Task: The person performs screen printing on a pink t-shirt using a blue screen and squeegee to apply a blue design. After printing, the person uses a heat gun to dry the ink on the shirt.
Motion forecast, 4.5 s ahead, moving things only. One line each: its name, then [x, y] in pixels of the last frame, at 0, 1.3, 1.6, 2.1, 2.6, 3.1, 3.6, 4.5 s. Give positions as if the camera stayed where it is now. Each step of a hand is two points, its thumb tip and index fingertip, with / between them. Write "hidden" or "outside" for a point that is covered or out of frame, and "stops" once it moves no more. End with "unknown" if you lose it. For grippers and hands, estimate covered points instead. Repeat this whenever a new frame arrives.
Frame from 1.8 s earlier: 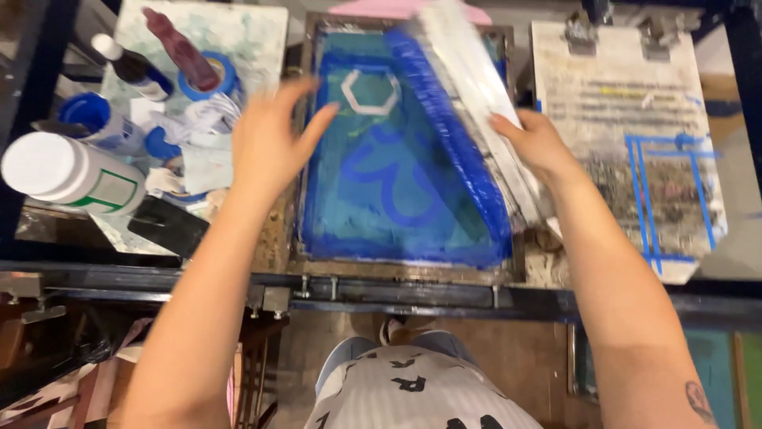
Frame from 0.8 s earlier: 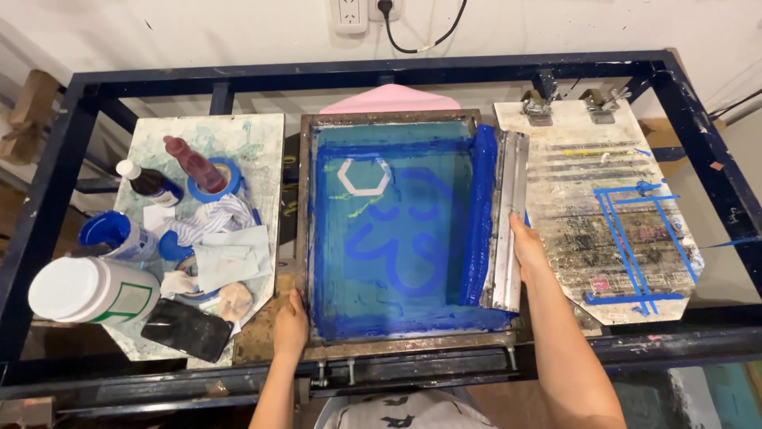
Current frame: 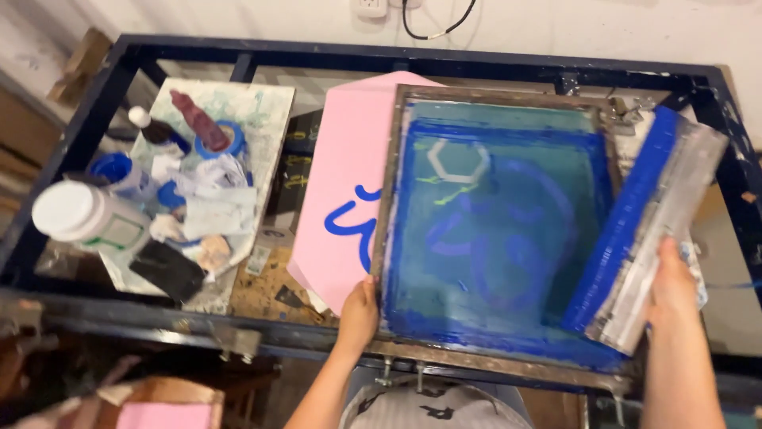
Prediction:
metal squeegee with blue blade: [649, 229] [540, 135] [519, 164] [524, 118] [534, 170] [547, 291] [575, 186] [629, 240]
blue printing screen in frame: [500, 232] [527, 244] [516, 229] [522, 231] [533, 213] [540, 205] [540, 221] [534, 236]
left hand: [368, 277]/[378, 285] [394, 306]/[391, 312] [396, 306]/[393, 314] [400, 313]/[395, 328] [408, 285]/[405, 291] [419, 264]/[415, 273] [413, 264]/[408, 281] [389, 284]/[384, 277]
right hand: [669, 236]/[651, 244] [560, 143]/[567, 136] [522, 174]/[533, 161] [496, 131]/[527, 127] [503, 181]/[535, 167] [516, 300]/[552, 286] [571, 192]/[595, 205] [628, 205]/[627, 214]

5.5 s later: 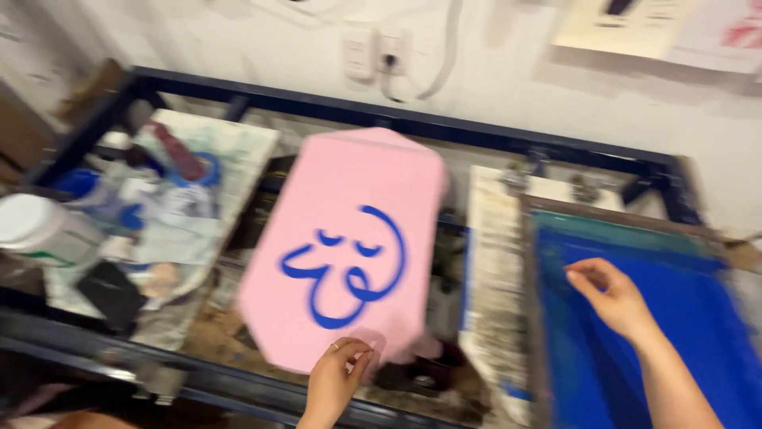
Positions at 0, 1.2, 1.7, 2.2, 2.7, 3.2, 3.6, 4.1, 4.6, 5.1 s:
blue and black heat gun: hidden outside outside [357, 52] [412, 160] [387, 163] [381, 183] [366, 182] [366, 192] [365, 195]
right hand: [573, 275]/[571, 270] outside outside unknown

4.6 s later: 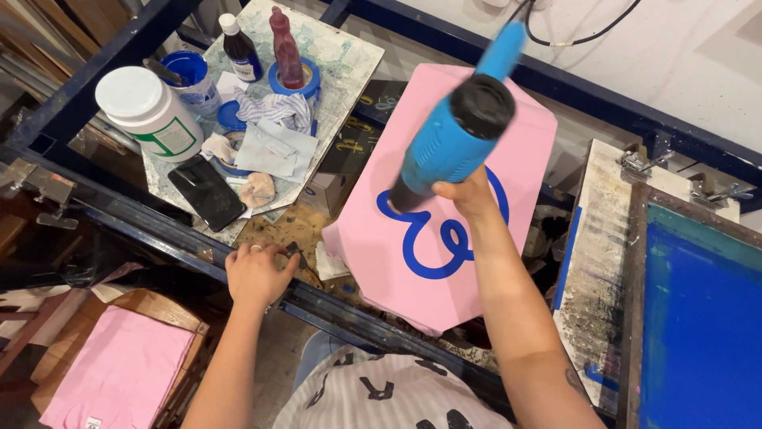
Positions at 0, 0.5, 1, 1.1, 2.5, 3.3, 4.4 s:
blue and black heat gun: [452, 141] [452, 144] [448, 135] [442, 143] [505, 129] [486, 185] [493, 202]
right hand: [424, 184]/[450, 120] [419, 187]/[441, 126] [417, 183]/[445, 113] [411, 187]/[437, 118] [467, 163]/[505, 111] [449, 234]/[466, 174] [475, 241]/[492, 186]

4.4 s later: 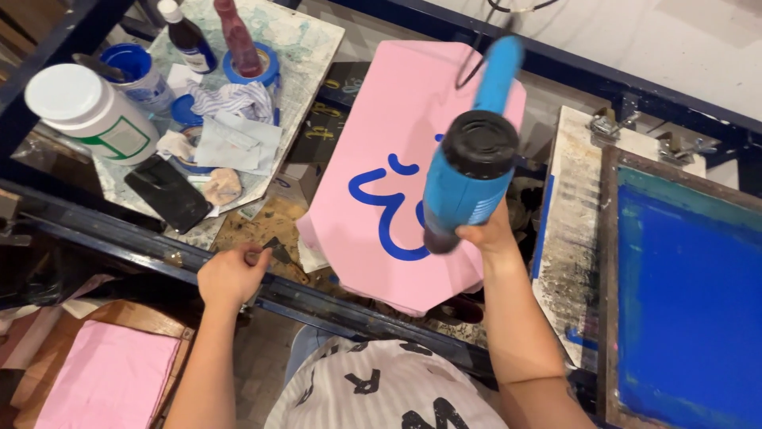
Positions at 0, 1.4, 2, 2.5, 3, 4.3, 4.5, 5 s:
blue and black heat gun: [468, 176] [514, 169] [523, 167] [512, 149] [523, 143] [515, 105] [525, 111] [542, 97]
right hand: [454, 218]/[466, 161] [486, 214]/[497, 163] [492, 210]/[505, 162] [497, 195]/[512, 128] [501, 184]/[515, 130] [486, 137]/[525, 84] [493, 140]/[544, 92] [500, 122]/[564, 84]

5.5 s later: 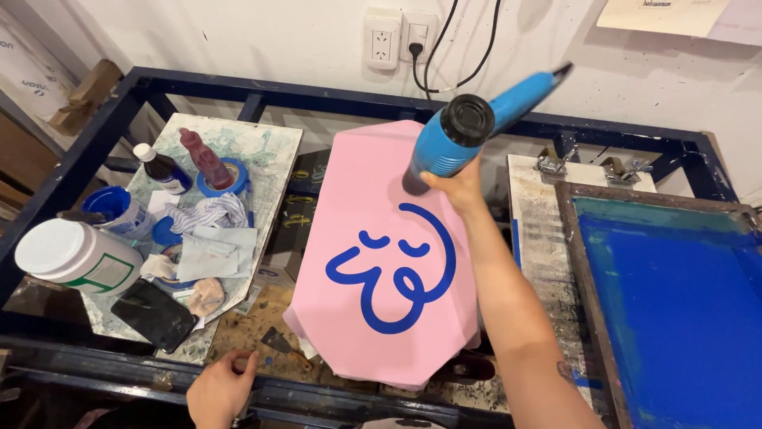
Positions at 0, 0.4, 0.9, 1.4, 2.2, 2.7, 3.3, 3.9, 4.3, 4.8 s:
blue and black heat gun: [450, 141] [492, 155] [507, 190] [504, 216] [473, 212] [455, 224] [444, 237] [373, 204] [363, 188] [358, 190]
left hand: [256, 351]/[252, 363] [257, 349]/[252, 362] [256, 344]/[250, 356] [255, 342]/[249, 354] [254, 340]/[250, 349] [255, 340]/[250, 352] [259, 340]/[254, 348] stops
right hand: [423, 173]/[463, 126] [467, 186]/[502, 138] [488, 223]/[522, 172] [478, 247]/[507, 196] [442, 251]/[478, 194] [435, 261]/[463, 200] [432, 277]/[441, 216] [353, 241]/[383, 184] [336, 226]/[379, 173] [342, 233]/[370, 165]

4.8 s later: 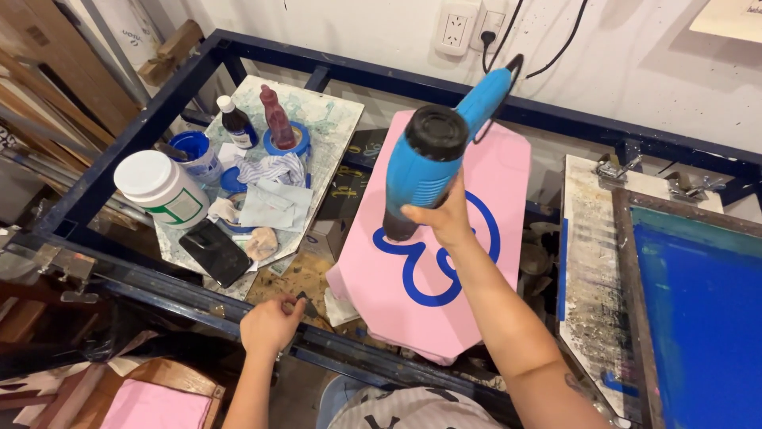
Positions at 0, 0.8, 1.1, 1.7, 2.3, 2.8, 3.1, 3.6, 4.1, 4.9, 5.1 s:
blue and black heat gun: [424, 164] [457, 172] [498, 188] [568, 194] [580, 206] [632, 230] [632, 229] [635, 230] [640, 232] [642, 185] [615, 193]
left hand: [304, 299]/[296, 306] [298, 308]/[288, 310] [343, 286]/[330, 275] [415, 282]/[406, 249] [431, 365]/[436, 311] [455, 321]/[462, 276] [435, 292]/[425, 249] [453, 286]/[438, 240] [467, 318]/[475, 270] [465, 260]/[461, 224] [454, 246]/[454, 213]
right hand: [403, 203]/[438, 142] [417, 210]/[473, 151] [453, 226]/[507, 169] [516, 228]/[566, 182] [524, 241]/[577, 190] [569, 268]/[635, 215] [577, 264]/[640, 216] [577, 261]/[638, 217] [577, 259]/[640, 220] [576, 219]/[640, 171] [555, 218]/[612, 178]

